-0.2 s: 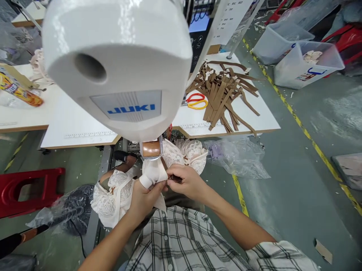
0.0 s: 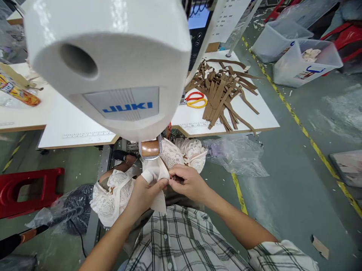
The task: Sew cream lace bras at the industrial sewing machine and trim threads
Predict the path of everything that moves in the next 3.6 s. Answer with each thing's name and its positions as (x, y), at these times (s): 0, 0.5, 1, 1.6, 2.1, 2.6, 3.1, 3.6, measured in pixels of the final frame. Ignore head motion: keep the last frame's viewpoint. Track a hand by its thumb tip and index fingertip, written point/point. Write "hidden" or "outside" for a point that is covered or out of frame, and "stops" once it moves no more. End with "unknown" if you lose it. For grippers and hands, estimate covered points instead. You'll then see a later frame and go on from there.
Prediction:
cream lace bra with brown straps: (164, 166) (164, 162) (164, 163) (165, 162) (162, 163) (156, 164) stops
left hand: (167, 180)/(167, 181) (165, 176)/(166, 176) (168, 180)/(170, 177) (171, 175)/(167, 180) (117, 183)/(141, 159) unknown
right hand: (172, 180)/(173, 185) (176, 174)/(176, 171) (175, 179)/(175, 175) (172, 177)/(174, 179) (172, 169)/(170, 170) (158, 149)/(169, 147) (155, 146)/(152, 148) (158, 143)/(154, 146)

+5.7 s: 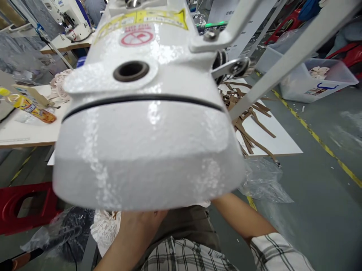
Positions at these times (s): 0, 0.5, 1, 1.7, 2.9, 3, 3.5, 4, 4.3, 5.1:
cream lace bra with brown straps: (195, 204) (184, 191) (181, 191) (190, 200) (176, 187) (176, 187) (187, 191) (179, 196) (175, 193) (173, 193)
red and yellow handled scissors: (213, 125) (213, 125) (213, 125) (213, 125) (213, 125) (213, 125) (213, 125) (217, 171) (189, 224) (182, 226)
left hand: (164, 198)/(162, 175) (169, 196)/(162, 174) (167, 197)/(160, 174) (188, 244)/(181, 212) (168, 204)/(170, 215) (168, 205)/(169, 216) (167, 195)/(164, 205) (154, 197)/(159, 209) (159, 198)/(163, 209) (155, 200)/(155, 208)

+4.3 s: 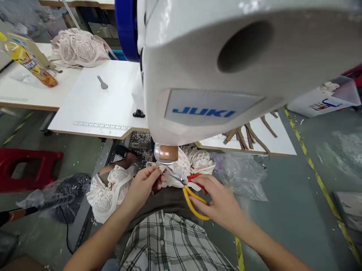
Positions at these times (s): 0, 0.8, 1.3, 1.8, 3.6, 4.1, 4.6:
red and yellow handled scissors: (191, 190) (183, 192) (183, 190) hidden hidden hidden (225, 106)
left hand: (162, 169)/(164, 180) (158, 170)/(157, 178) (157, 167)/(155, 177) (161, 168)/(160, 178) (169, 171)/(168, 149) stops
right hand: (194, 196)/(190, 184) (183, 198)/(180, 183) (182, 193)/(178, 183) (206, 146)/(208, 135) unknown

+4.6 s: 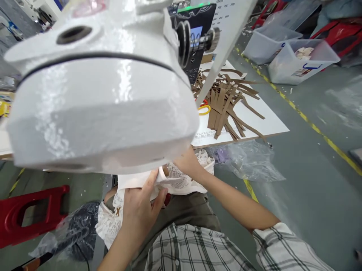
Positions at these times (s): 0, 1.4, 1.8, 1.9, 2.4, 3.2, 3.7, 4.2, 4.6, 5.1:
cream lace bra with brown straps: (170, 179) (180, 168) (180, 175) (183, 179) (179, 184) (178, 185) (196, 206) (190, 177) (180, 185) (180, 175)
cream lace bra with brown straps: (110, 218) (110, 218) (110, 218) (110, 218) (110, 218) (110, 218) (110, 218) (110, 218) (121, 224) (111, 249)
left hand: (162, 187)/(156, 168) (150, 180)/(135, 163) (180, 221)/(166, 194) (179, 224)/(173, 199) (174, 218)/(181, 223) (170, 216)/(175, 220) (164, 198)/(163, 187) (172, 186)/(178, 172) (118, 216)/(119, 212) (130, 267)/outside
right hand: (166, 147)/(163, 144) (168, 184)/(170, 175) (178, 192)/(177, 197) (183, 195)/(184, 203) (188, 213)/(190, 217) (185, 213)/(181, 211) (247, 217)/(237, 212) (229, 165)/(231, 159) (175, 174)/(177, 167) outside/(139, 248)

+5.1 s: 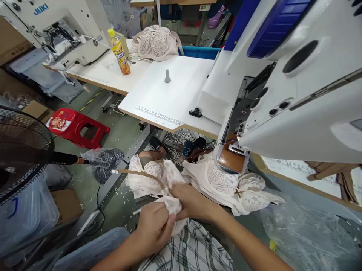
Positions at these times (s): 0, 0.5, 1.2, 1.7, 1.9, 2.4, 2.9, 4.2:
cream lace bra with brown straps: (156, 184) (300, 270) (285, 241) (286, 241) (291, 244) (275, 220) (294, 205) (352, 240)
left hand: (164, 206)/(162, 215) (281, 237)/(259, 239) (246, 222)/(235, 226) (245, 221)/(232, 225) (247, 229)/(232, 230) (205, 187)/(201, 192) (205, 168)/(204, 162) (231, 206)/(239, 210)
right hand: (169, 220)/(169, 201) outside/(270, 238) (278, 213)/(256, 211) (284, 217)/(257, 217) (269, 205)/(251, 202) outside (302, 198)/(294, 202) (239, 221)/(232, 221)

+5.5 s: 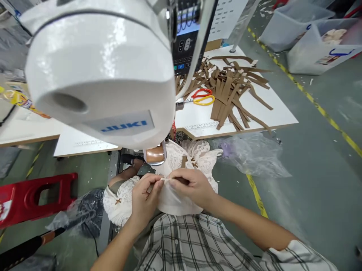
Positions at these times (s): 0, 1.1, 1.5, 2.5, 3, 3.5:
cream lace bra with brown straps: (178, 188) (176, 187) (174, 181) (172, 177) (180, 170) (189, 171)
left hand: (161, 180)/(165, 182) (165, 180)/(165, 186) (146, 172)/(154, 164) (143, 168)/(154, 159) (150, 163)/(155, 154) (152, 163)/(157, 151)
right hand: (172, 178)/(169, 182) (171, 183)/(172, 186) (160, 159)/(171, 159) (166, 162)/(162, 149) unknown

